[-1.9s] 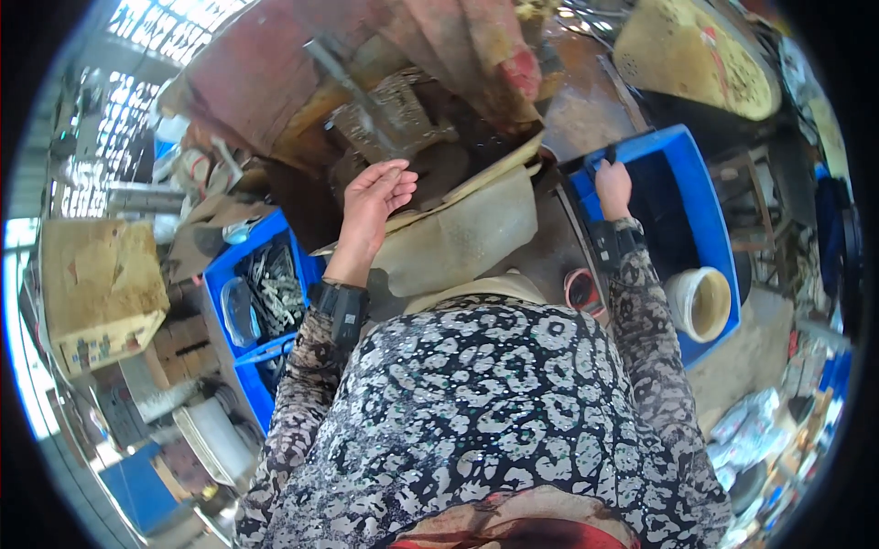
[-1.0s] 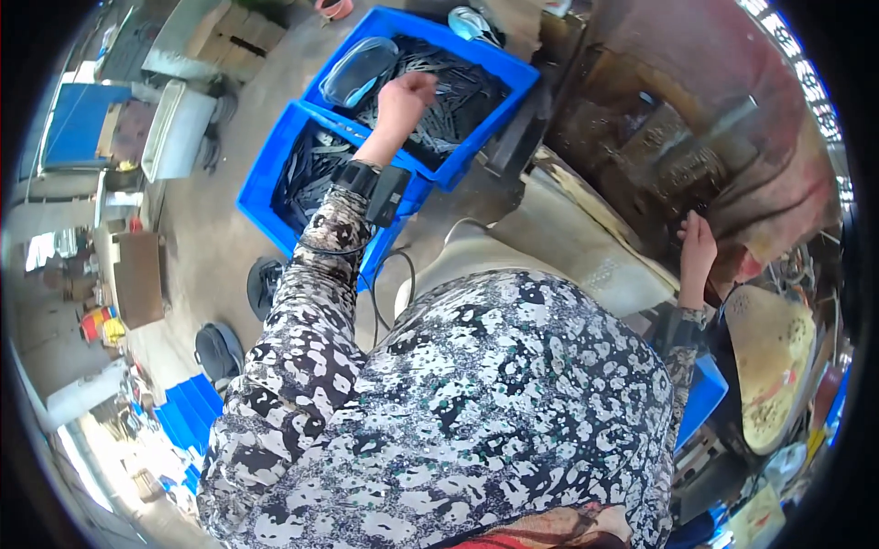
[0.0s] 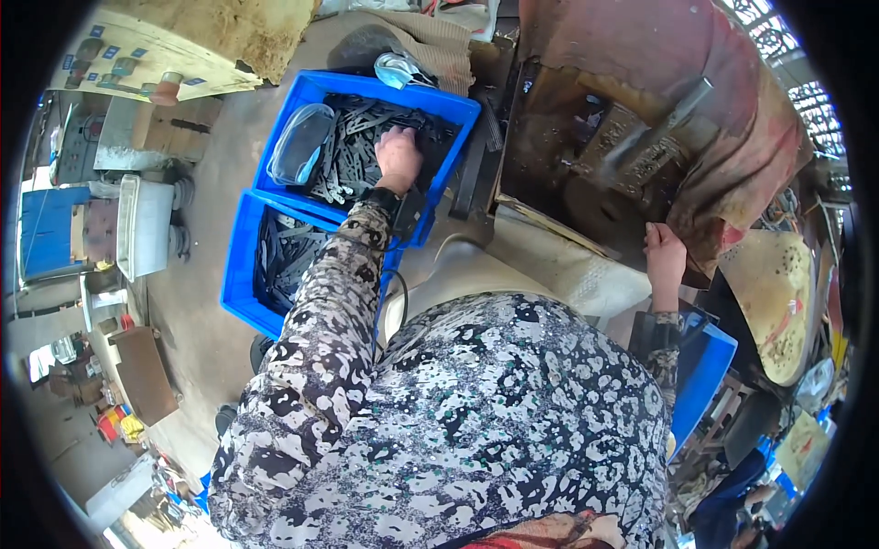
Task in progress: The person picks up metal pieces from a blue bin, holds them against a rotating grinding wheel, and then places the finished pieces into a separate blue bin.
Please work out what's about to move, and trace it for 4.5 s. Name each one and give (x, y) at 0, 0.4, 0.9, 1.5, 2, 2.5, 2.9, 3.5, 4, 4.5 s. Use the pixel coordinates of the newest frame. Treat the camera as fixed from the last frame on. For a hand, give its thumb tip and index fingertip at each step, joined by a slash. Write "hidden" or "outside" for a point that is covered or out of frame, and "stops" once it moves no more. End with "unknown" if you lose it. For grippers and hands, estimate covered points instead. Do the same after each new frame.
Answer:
hinged grinding jig with lever handle: (640, 147) (640, 147) (640, 147) (640, 147) (640, 147) (640, 147) (652, 156) (671, 159) stops
dark flat metal strip: (407, 132) (435, 83) (547, 119) (522, 117) (537, 123) (562, 126) (559, 163) (572, 163) (566, 160) (566, 159)
left hand: (412, 144)/(411, 137) (441, 100)/(445, 99) (532, 134)/(536, 121) (505, 129)/(508, 122) (510, 145)/(523, 129) (525, 155)/(551, 142) (540, 166)/(557, 160) (535, 187)/(553, 179) (534, 181)/(549, 177) (535, 177)/(548, 175)
right hand: (650, 226)/(651, 229) (648, 220)/(649, 222) (615, 203)/(618, 207) (592, 190)/(596, 198) (605, 204)/(609, 210) (647, 172)/(645, 173) (660, 60)/(682, 80) (664, 56)/(685, 79) (661, 52)/(680, 75) (659, 51)/(678, 72)

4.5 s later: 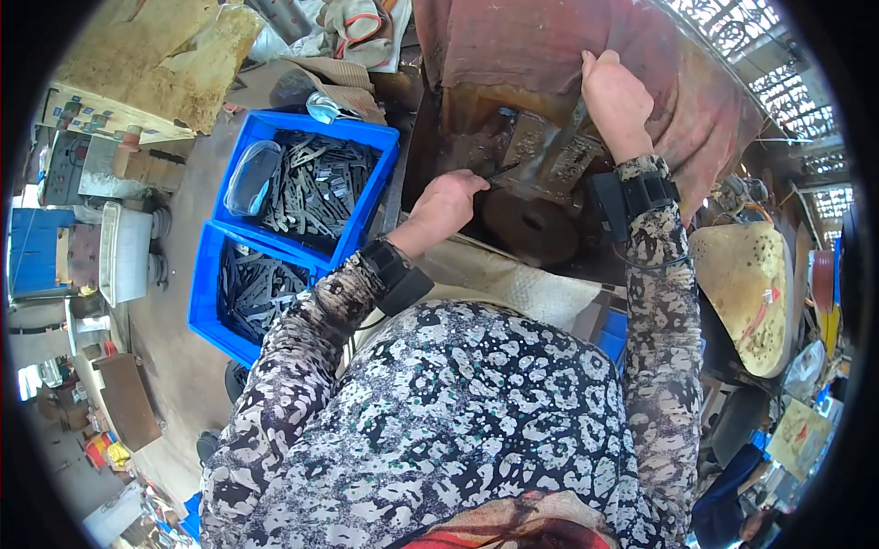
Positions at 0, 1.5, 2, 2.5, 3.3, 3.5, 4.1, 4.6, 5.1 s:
hinged grinding jig with lever handle: (560, 148) (563, 150) (560, 149) (557, 149) (559, 148) (557, 149) (560, 159) (552, 201) (537, 212)
dark flat metal strip: (501, 172) (503, 175) (502, 177) (499, 177) (501, 168) (500, 170) (498, 171) (505, 146) (505, 177)
left hand: (473, 191)/(486, 188) (474, 193)/(487, 191) (473, 194)/(486, 193) (472, 195)/(484, 194) (471, 195)/(486, 188) (477, 192)/(487, 188) (484, 172)/(498, 165) (491, 170)/(495, 167) (484, 181)/(479, 181)
right hand: (583, 55)/(606, 73) (586, 57)/(609, 75) (584, 56)/(607, 74) (582, 56)/(604, 73) (584, 55)/(604, 70) (589, 57)/(606, 71) (597, 104)/(614, 117) (540, 278)/(547, 273) (533, 305)/(536, 279)

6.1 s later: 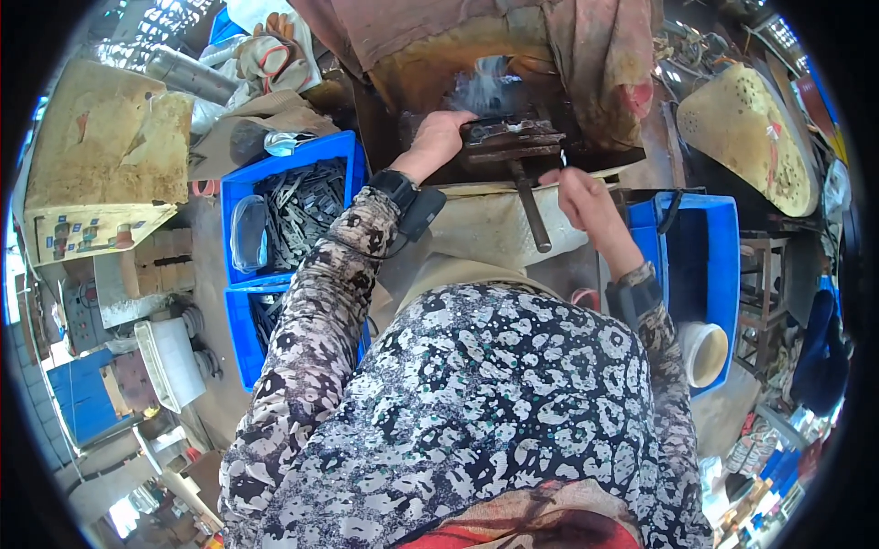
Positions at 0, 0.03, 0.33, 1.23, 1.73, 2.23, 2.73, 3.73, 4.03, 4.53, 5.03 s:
hinged grinding jig with lever handle: (512, 148) (512, 148) (512, 153) (501, 84) (562, 66) (611, 79) (580, 86) stops
dark flat metal strip: (563, 161) (560, 171) (543, 244) (617, 47) outside outside (660, 135) (640, 137) (635, 140) (580, 114) (583, 150)
dark flat metal strip: hidden hidden hidden hidden hidden hidden hidden (338, 248) (303, 249) (438, 120) (501, 115)
left hand: (452, 129)/(474, 117) (455, 130)/(476, 118) (455, 135)/(475, 126) (318, 137)/(319, 126) (314, 188)/(315, 180) (310, 201)/(310, 194) (321, 235)/(321, 226) (348, 262)/(347, 256) (315, 248)/(309, 248) (465, 137)/(452, 127) (522, 133)/(526, 107)
right hand: (565, 170)/(547, 181) (561, 181)/(545, 191) (526, 266)/(525, 237) (587, 59)/(591, 44) outside (690, 2)/(702, 3) (646, 134)/(655, 130) (620, 142)/(627, 139) (613, 144)/(620, 139) (565, 132)/(570, 124) (570, 159)/(576, 157)

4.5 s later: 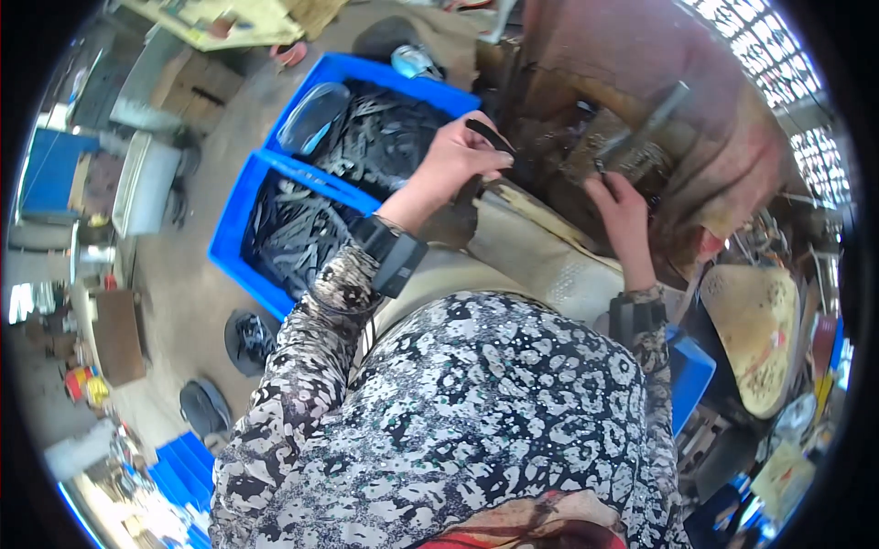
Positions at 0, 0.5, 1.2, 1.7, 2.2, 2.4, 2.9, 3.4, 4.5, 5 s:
dark flat metal strip: (603, 174) (600, 208) (621, 208) (610, 210) (606, 208) (606, 208) (604, 209) (702, 107) (676, 70) (670, 69)
dark flat metal strip: (489, 136) (545, 153) (563, 168) (560, 159) (556, 159) (557, 159) (556, 156) (563, 164) stops
left hand: (508, 160)/(499, 147) (558, 175)/(568, 154) (542, 165)/(547, 162) (524, 165)/(533, 161) (523, 167)/(533, 162) (523, 167)/(533, 162) (522, 167)/(532, 161) (522, 173)/(541, 163) (521, 184)/(540, 175) (518, 183)/(538, 172)
right hand: (592, 186)/(596, 181) (588, 212)/(593, 212) (613, 222)/(610, 223) (607, 224)/(610, 230) (604, 225)/(607, 230) (604, 225)/(607, 230) (603, 225)/(607, 229) (690, 107)/(700, 112) (668, 77)/(677, 90) (665, 76)/(673, 88)

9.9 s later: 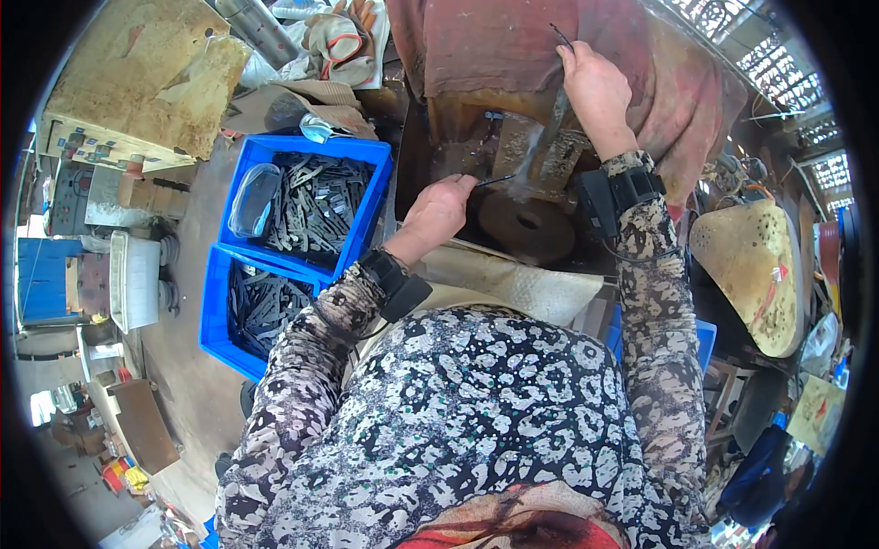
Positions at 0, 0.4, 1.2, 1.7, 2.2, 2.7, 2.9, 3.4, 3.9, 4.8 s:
dark flat metal strip: (493, 181) (492, 180) (492, 177) (491, 178) (489, 175) (486, 155) (493, 142) (499, 158) (499, 167) (499, 174)
left hand: (462, 198)/(473, 185) (459, 200)/(470, 190) (470, 190)/(472, 183) (470, 191)/(472, 182) (468, 189)/(471, 178) (463, 184)/(477, 164) (464, 180)/(484, 152) (468, 186)/(485, 180) (469, 194)/(485, 187) (471, 200)/(483, 195)

